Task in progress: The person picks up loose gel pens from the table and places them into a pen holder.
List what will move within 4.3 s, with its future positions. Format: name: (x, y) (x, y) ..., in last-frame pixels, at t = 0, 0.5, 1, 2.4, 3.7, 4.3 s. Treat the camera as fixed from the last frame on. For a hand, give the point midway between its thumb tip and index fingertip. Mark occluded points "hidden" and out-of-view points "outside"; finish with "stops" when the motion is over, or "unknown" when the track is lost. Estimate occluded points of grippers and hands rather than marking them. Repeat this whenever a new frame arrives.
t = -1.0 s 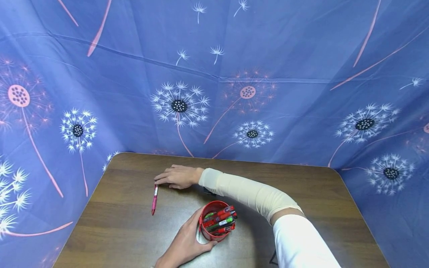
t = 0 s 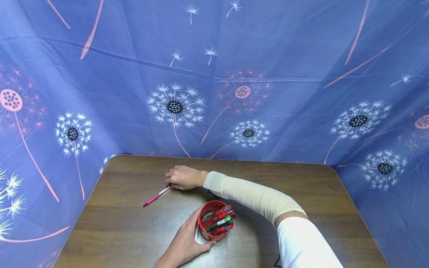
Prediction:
pink gel pen: (158, 196) (160, 194) (169, 191) (235, 193) (223, 224) (218, 226)
right hand: (173, 189) (177, 187) (184, 185) (253, 194) (237, 224) (228, 230)

